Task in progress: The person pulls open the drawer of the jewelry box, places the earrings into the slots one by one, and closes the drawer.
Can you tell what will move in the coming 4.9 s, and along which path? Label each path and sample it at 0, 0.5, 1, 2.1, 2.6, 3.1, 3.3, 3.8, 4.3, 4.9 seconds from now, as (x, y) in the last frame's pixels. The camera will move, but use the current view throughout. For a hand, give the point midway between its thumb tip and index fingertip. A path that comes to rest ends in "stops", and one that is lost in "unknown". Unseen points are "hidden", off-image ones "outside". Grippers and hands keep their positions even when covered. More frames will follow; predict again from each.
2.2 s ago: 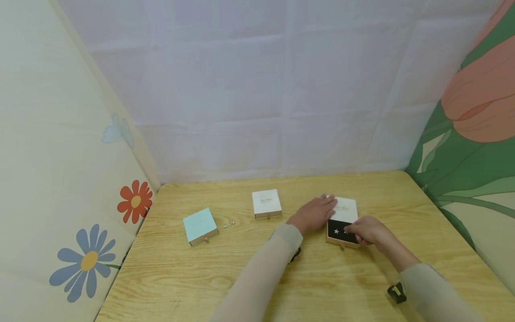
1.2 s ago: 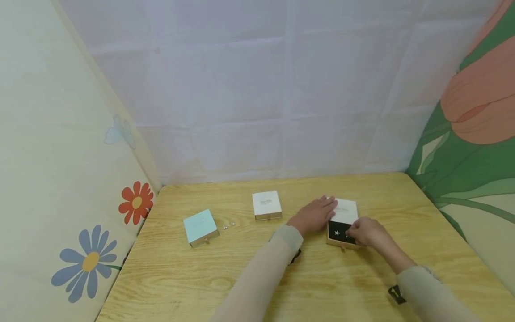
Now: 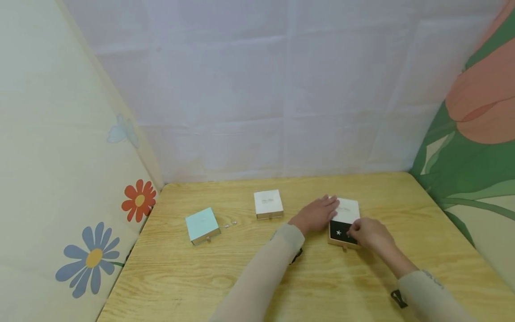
right hand: (357, 238) (357, 238) (356, 234) (358, 230) (349, 245) (347, 256) (347, 256) (348, 253) (347, 252) (345, 249)

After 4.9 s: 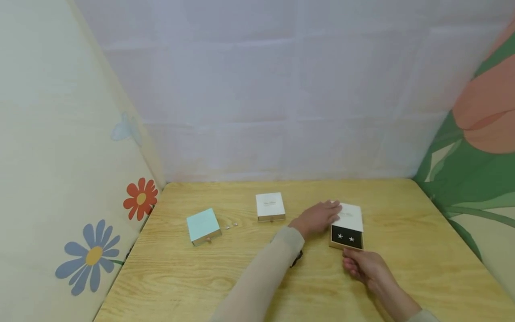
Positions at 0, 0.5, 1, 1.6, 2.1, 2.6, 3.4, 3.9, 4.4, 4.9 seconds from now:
right hand: (347, 255) (348, 254) (348, 252) (348, 251) (349, 249) (348, 248) (349, 246) stops

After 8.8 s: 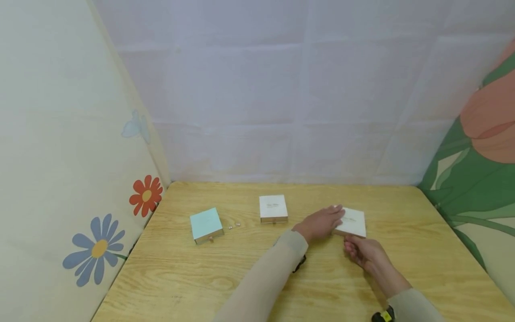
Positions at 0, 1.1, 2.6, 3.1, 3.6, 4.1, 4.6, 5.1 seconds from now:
left hand: (350, 218) (350, 218) (332, 212) (313, 207) (293, 204) (280, 204) (274, 203) (273, 202)
right hand: (351, 240) (350, 240) (335, 237) (323, 235) (310, 231) (301, 230) (292, 230) (286, 228)

